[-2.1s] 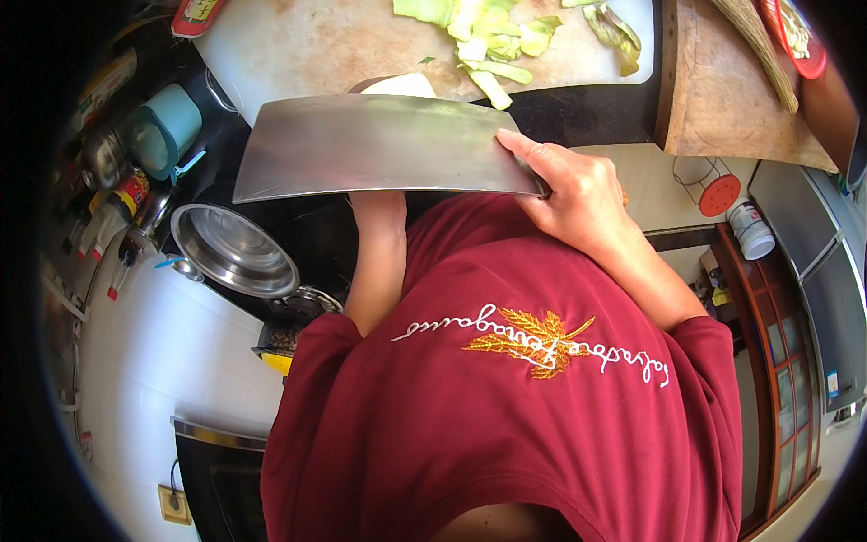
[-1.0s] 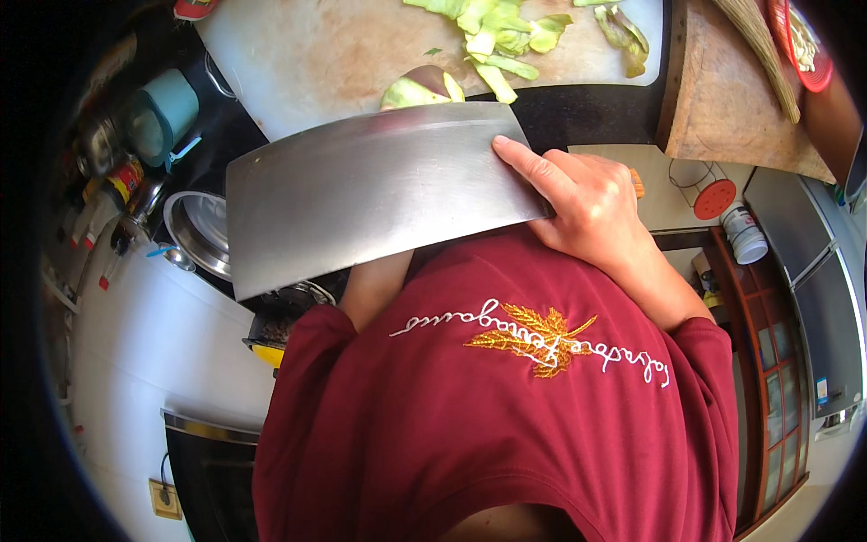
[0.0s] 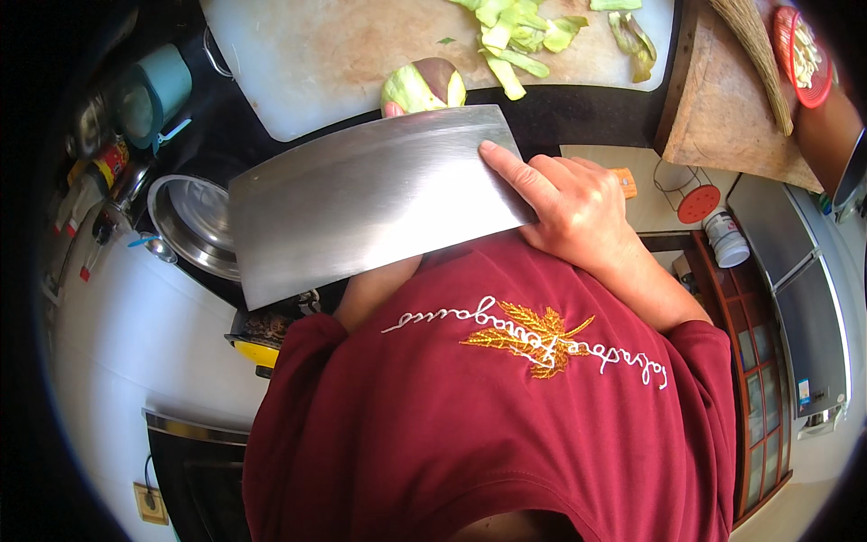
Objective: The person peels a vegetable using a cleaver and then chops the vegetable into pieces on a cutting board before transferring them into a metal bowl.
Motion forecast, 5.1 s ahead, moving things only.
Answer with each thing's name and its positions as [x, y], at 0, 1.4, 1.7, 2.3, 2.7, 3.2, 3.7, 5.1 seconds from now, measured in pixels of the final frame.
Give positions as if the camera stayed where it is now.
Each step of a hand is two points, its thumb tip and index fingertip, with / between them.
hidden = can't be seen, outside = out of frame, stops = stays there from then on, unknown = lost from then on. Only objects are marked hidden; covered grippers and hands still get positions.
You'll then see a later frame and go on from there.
steel cleaver with wooden handle: [379, 196] [430, 131] [438, 144] [447, 135] [430, 125] [440, 121] [490, 52] [428, 183]
peeled pale green eggplant: [424, 88] [412, 72] [404, 80] [419, 80] [414, 108] [407, 148] [420, 117] [429, 94]
left hand: [415, 95]/[435, 83] [403, 105]/[420, 105] [419, 121]/[428, 122] [417, 130]/[410, 109] [432, 139]/[421, 109] [448, 137]/[433, 116] [433, 125]/[431, 103] [403, 121]/[443, 100]
right hand: [528, 202]/[488, 143] [566, 185]/[542, 122] [568, 206]/[549, 139] [570, 198]/[555, 137] [552, 193]/[538, 132] [557, 190]/[546, 138] [554, 136]/[541, 99] [559, 229]/[536, 178]

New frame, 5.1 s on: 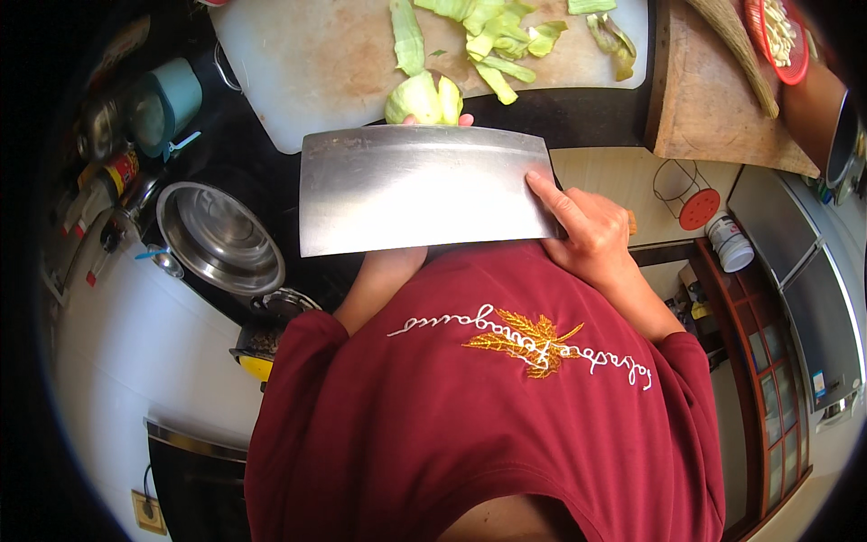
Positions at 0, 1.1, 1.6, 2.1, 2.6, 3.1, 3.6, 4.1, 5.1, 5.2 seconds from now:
steel cleaver with wooden handle: [427, 187] [449, 138] [423, 186] [456, 168] [463, 152] [430, 135] [459, 136] [439, 116] [426, 62] [425, 65]
peeled pale green eggplant: [424, 103] [426, 80] [423, 101] [423, 95] [423, 87] [423, 105] [423, 123] [423, 142] [412, 107] [409, 106]
left hand: [401, 128]/[438, 109] [387, 119]/[417, 97] [412, 135]/[436, 117] [396, 142]/[420, 124] [387, 134]/[419, 119] [392, 130]/[415, 111] [412, 128]/[420, 111] [437, 146]/[421, 118] [418, 140]/[398, 106] [416, 137]/[391, 104]
right hand: [557, 228]/[529, 175] [568, 199]/[548, 146] [558, 216]/[527, 161] [572, 208]/[552, 160] [573, 203]/[559, 157] [550, 194]/[534, 144] [568, 198]/[559, 152] [563, 174]/[544, 136] [532, 134]/[517, 101] [529, 138]/[514, 104]

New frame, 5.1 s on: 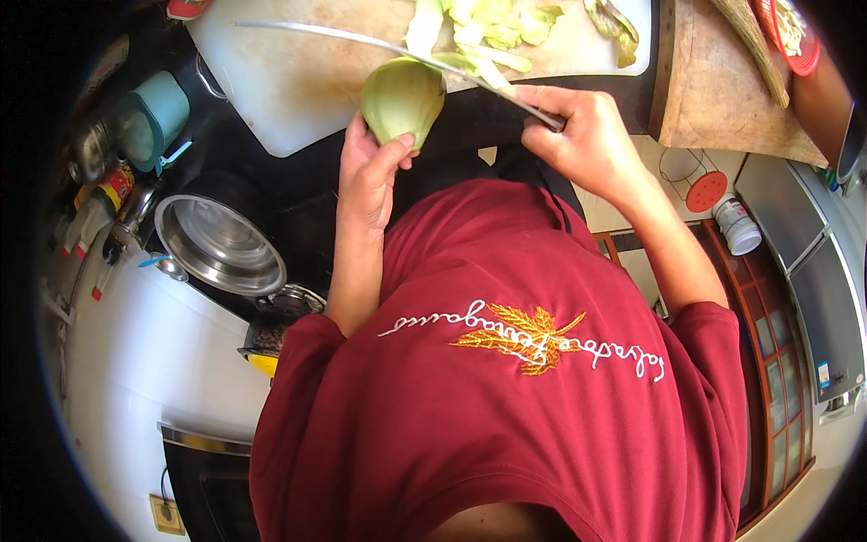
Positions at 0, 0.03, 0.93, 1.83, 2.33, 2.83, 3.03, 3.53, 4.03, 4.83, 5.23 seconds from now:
steel cleaver with wooden handle: [413, 57] [412, 60] [383, 109] [370, 146] [372, 116] [373, 94] [402, 103] [382, 105] [362, 84] [324, 113] [404, 104]
peeled pale green eggplant: [402, 103] [400, 103] [385, 146] [393, 68] [389, 53] hidden hidden hidden [381, 126] hidden hidden
left hand: [410, 138]/[389, 102] [407, 136]/[381, 101] [419, 139]/[375, 108] [378, 123]/[393, 96] [401, 111]/[393, 87] [395, 102]/[382, 88] [404, 108]/[395, 93] [408, 122]/[396, 100] [414, 122]/[385, 83] [403, 118]/[393, 101] [414, 123]/[391, 93]
right hand: [529, 129]/[512, 94] [526, 133]/[510, 97] [513, 170]/[498, 122] [513, 191]/[484, 129] [514, 176]/[486, 113] [505, 169]/[480, 96] [522, 187]/[509, 117] [497, 187]/[489, 120] [485, 161]/[469, 101] [452, 160]/[435, 102] [528, 177]/[507, 118]

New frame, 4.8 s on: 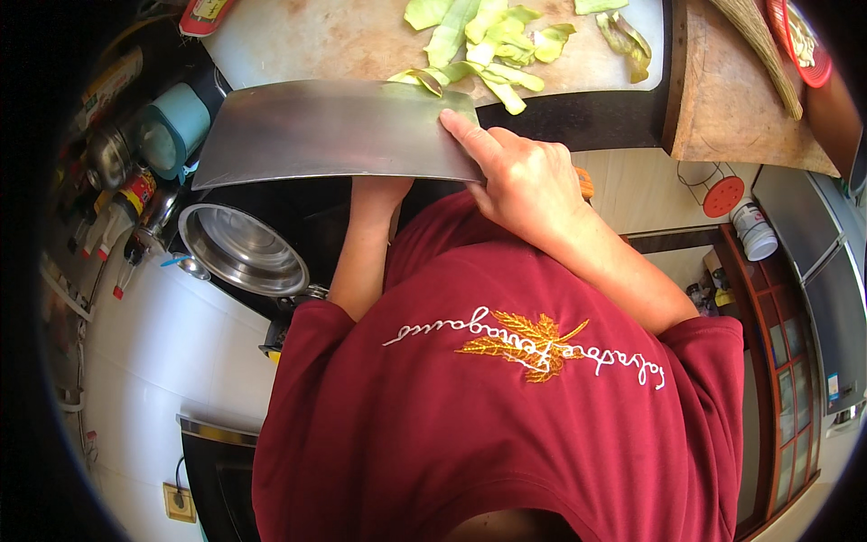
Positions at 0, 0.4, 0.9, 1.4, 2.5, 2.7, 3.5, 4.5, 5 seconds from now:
steel cleaver with wooden handle: [345, 131] [423, 120] [407, 76] [436, 43] [373, 131] [366, 129] [418, 178] [416, 141] [360, 112]
peeled pale green eggplant: hidden hidden [410, 112] [400, 113] hidden hidden [357, 115] [334, 99] [329, 141]
left hand: [422, 131]/[412, 114] [433, 136]/[410, 107] [443, 134]/[388, 87] [429, 130]/[363, 99] [391, 126]/[386, 119] [383, 122]/[376, 107] [350, 137]/[324, 108] [334, 116]/[315, 97] [361, 121]/[323, 96]
right hand: [469, 176]/[452, 122] [542, 192]/[522, 136] [518, 152]/[504, 123] [512, 132]/[494, 94] [489, 183]/[473, 125] [492, 189]/[465, 123] [546, 216]/[517, 168] [526, 215]/[516, 161] [468, 174]/[462, 128]

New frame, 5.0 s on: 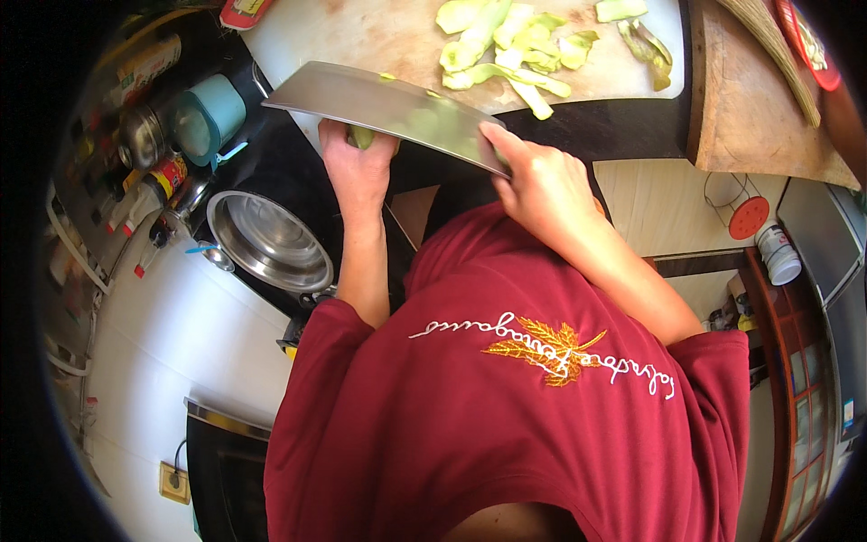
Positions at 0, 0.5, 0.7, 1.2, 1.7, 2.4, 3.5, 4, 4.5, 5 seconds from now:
steel cleaver with wooden handle: [393, 110] [417, 117] [448, 110] [432, 74] [447, 95] [523, 124] [688, 81] [596, 45] [534, 55] [550, 83]
peeled pale green eggplant: [362, 134] [369, 119] [380, 106] [398, 108] [356, 97] [357, 50] stops
pile of green peels: [512, 47] [512, 47] [512, 47] [512, 47] [512, 47] [512, 47] [509, 44] [497, 37] [501, 29] [528, 21]
left hand: [394, 119]/[357, 94] [375, 118]/[348, 90] [401, 119]/[351, 85] [418, 129]/[372, 78] [356, 107]/[325, 76] [359, 73]/[299, 69] [536, 110]/[472, 33] [540, 84]/[474, 23] [559, 59]/[477, 13] [570, 74]/[519, 48]
right hand: [496, 176]/[491, 130] [517, 192]/[512, 150] [539, 200]/[529, 164] [531, 168]/[513, 144] [535, 179]/[521, 150] [617, 189]/[616, 143] [699, 178]/[696, 163] [646, 140]/[634, 136] [577, 118]/[582, 131] [597, 138]/[607, 157]

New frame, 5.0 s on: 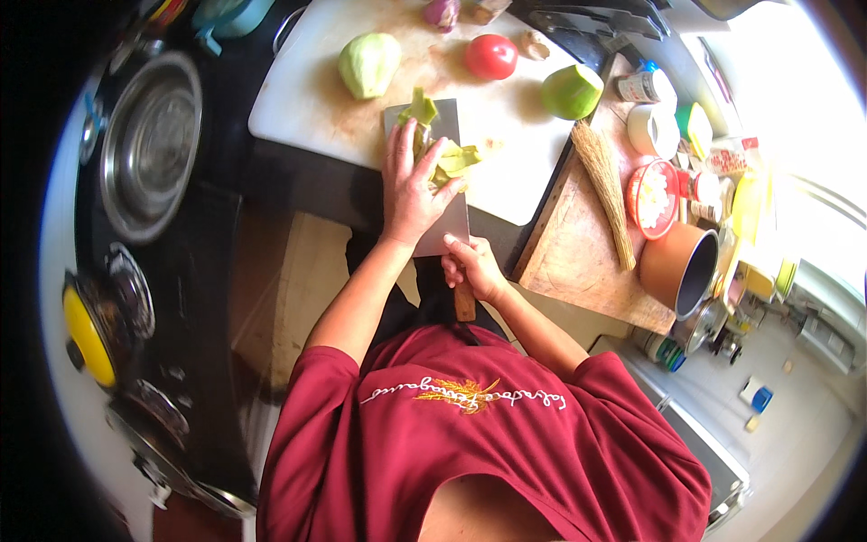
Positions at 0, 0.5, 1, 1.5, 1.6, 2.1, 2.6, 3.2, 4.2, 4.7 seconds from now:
steel cleaver with wooden handle: [436, 183] [387, 295] [322, 467] [313, 478] [311, 478] [311, 485] [306, 486] [382, 364] [546, 260] [532, 252]
pile of green peels: [438, 146] [375, 215] [300, 412] [314, 425] [324, 422] [324, 422] [324, 422] hidden hidden hidden
unpeeled glossy green eggplant: [572, 92] [572, 92] [572, 92] [572, 92] [572, 92] [572, 92] [572, 92] [572, 92] [559, 93] [520, 132]
left hand: [458, 180]/[443, 141] [393, 297]/[347, 296] [310, 468]/[301, 472] [317, 473]/[314, 467] [321, 477]/[318, 470] [321, 462]/[314, 463] [323, 476]/[322, 471] [350, 429]/[331, 422] [573, 73]/[536, 66] [475, 95]/[532, 123]
right hand: [448, 238]/[449, 257] [434, 327]/[451, 340] [348, 469]/[358, 467] [325, 474]/[328, 471] [323, 475]/[325, 473] [326, 482]/[329, 480] [330, 483]/[335, 481] [449, 387]/[450, 373] [538, 345]/[550, 326] [540, 334]/[544, 316]

